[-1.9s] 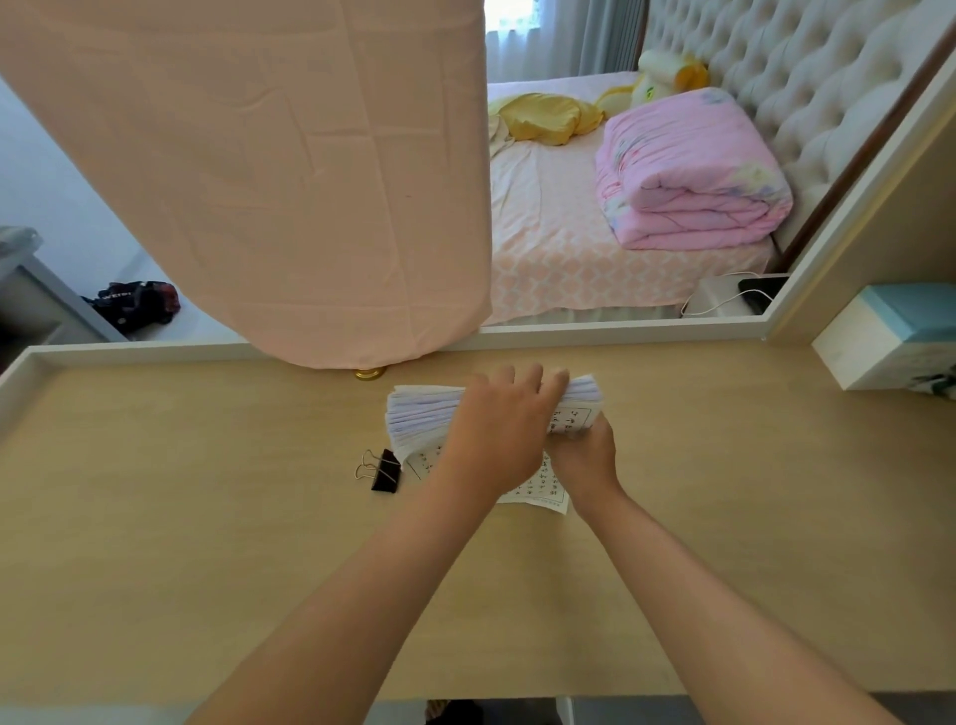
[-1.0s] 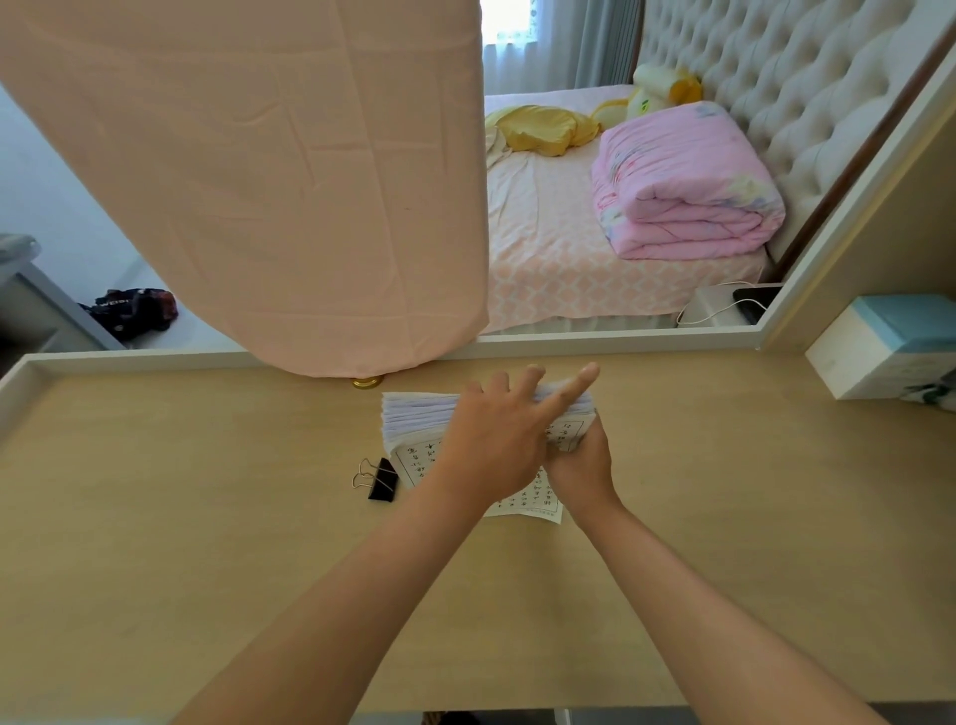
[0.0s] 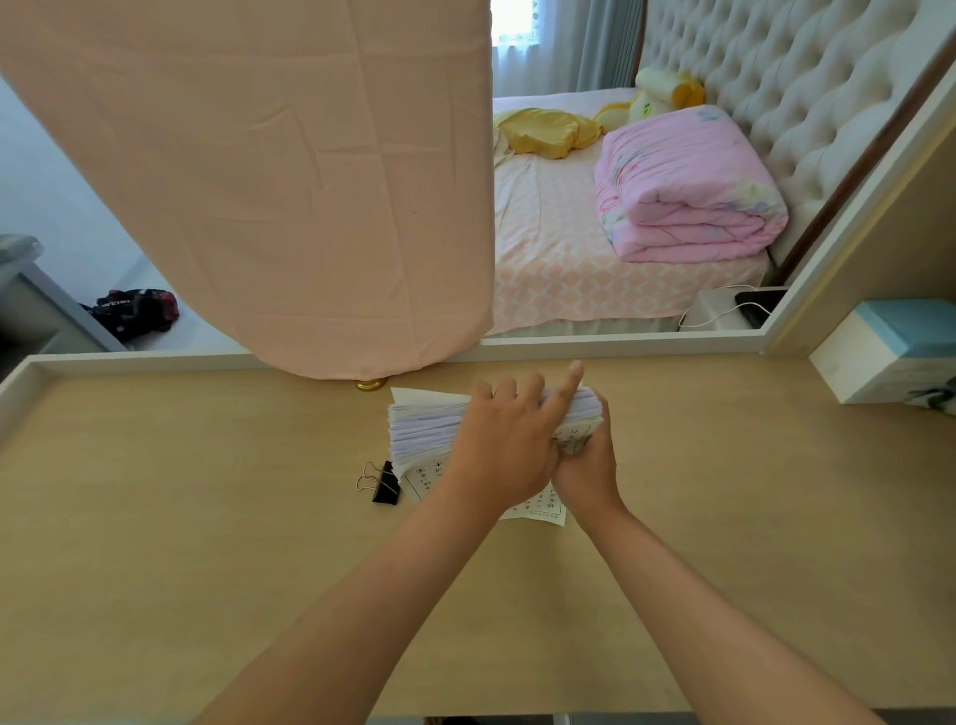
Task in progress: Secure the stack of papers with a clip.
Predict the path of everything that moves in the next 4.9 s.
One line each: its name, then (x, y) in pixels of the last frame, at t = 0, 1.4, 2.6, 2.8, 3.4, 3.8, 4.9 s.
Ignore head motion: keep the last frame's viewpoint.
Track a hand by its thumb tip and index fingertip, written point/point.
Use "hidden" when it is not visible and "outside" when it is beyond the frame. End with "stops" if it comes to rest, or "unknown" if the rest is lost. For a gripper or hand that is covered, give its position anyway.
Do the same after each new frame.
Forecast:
stack of calligraphy papers: (494, 445) (499, 454) (492, 421) (502, 455) (506, 472) (509, 475) (497, 480)
left hand: (553, 434)/(573, 359) (472, 448)/(459, 431) (409, 456)/(412, 424) (425, 480)/(417, 445) (401, 429)/(414, 429) (410, 437)/(405, 417) (456, 473)/(454, 456)
right hand: (535, 438)/(563, 394) (503, 425)/(459, 381) (564, 442)/(569, 422) (574, 481)/(578, 455) (590, 471)/(590, 438) (588, 465)/(590, 442) (496, 477)/(485, 428)

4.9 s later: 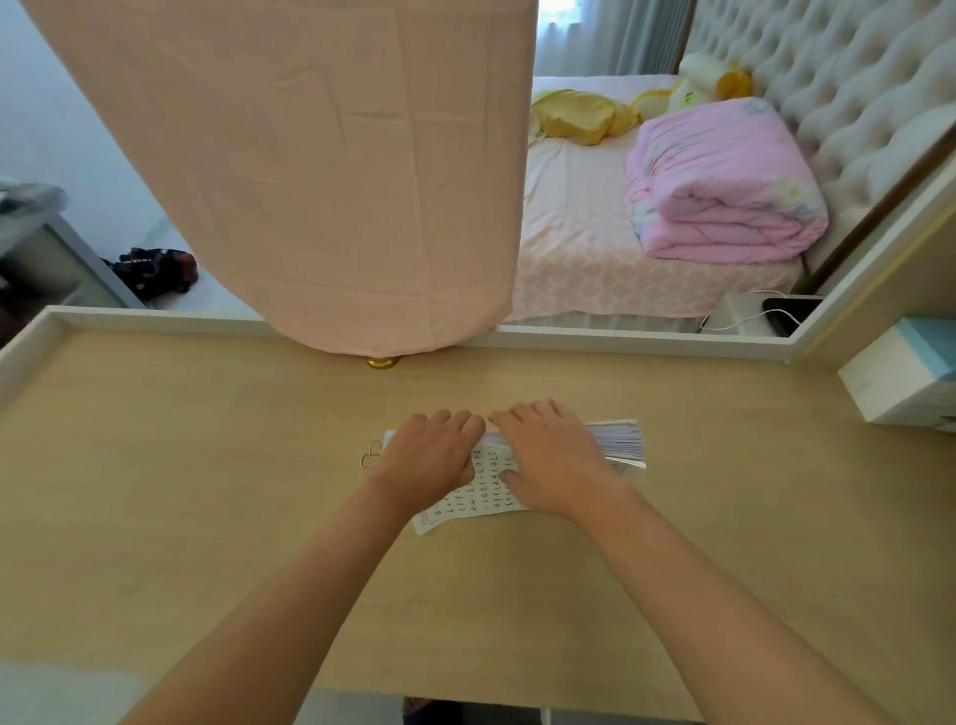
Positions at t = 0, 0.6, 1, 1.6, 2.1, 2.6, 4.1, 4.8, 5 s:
black binder clip: (373, 457) (373, 457) (368, 507) (526, 566) (526, 566) (526, 566) (522, 397) (507, 407) (533, 372)
left hand: (462, 459)/(461, 441) (347, 473)/(364, 435) (375, 522)/(382, 495) (479, 461)/(487, 430) (460, 445)/(461, 430) (487, 459)/(489, 430) (498, 451)/(497, 429) (493, 451)/(502, 420) (494, 440)/(494, 423)
right hand: (503, 467)/(495, 416) (507, 441)/(508, 434) (504, 432)/(509, 424) (513, 436)/(508, 426) (510, 446)/(510, 429) (560, 443)/(552, 436) (534, 407)/(540, 411) (504, 425)/(510, 379) (535, 388)/(546, 341)

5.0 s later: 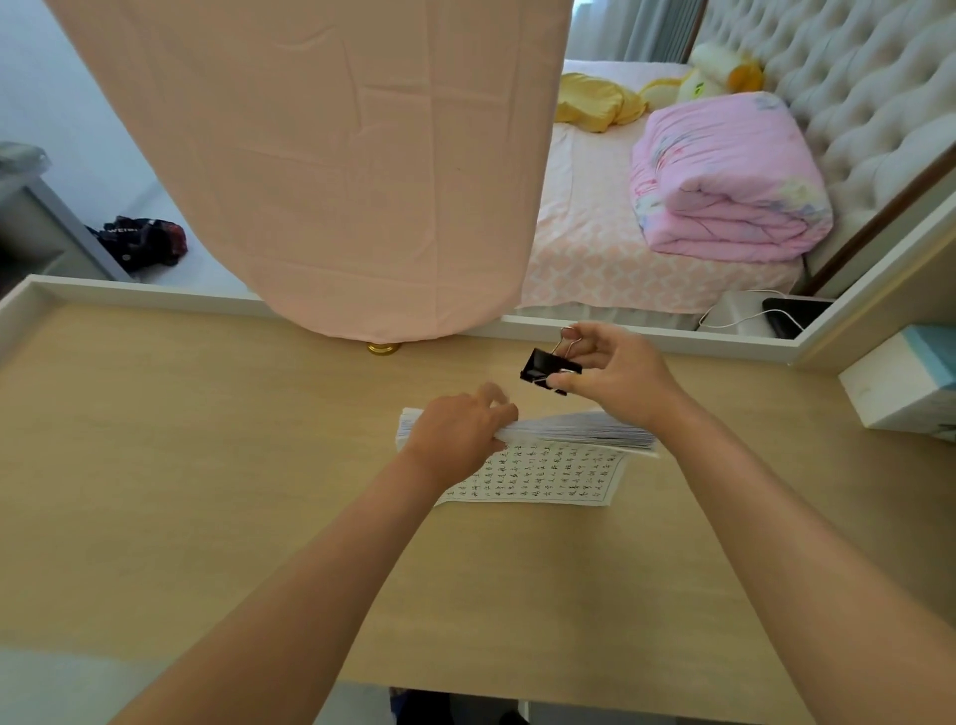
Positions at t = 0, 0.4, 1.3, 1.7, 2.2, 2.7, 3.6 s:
stack of calligraphy papers: (523, 459) (524, 458) (522, 459) (522, 472) (524, 470) (528, 466) (482, 480)
black binder clip: (550, 369) (540, 416) (532, 421) (542, 436) (535, 431) (530, 432) (426, 446)
left hand: (502, 436)/(503, 418) (504, 426)/(498, 412) (504, 429)/(494, 412) (508, 440)/(497, 426) (508, 437)/(502, 422) (527, 438)/(510, 411) (433, 464)/(433, 474)
right hand: (549, 385)/(561, 337) (536, 442)/(539, 393) (521, 445)/(523, 391) (522, 384)/(535, 389) (515, 462)/(514, 433) (523, 448)/(532, 417) (527, 502)/(527, 502)

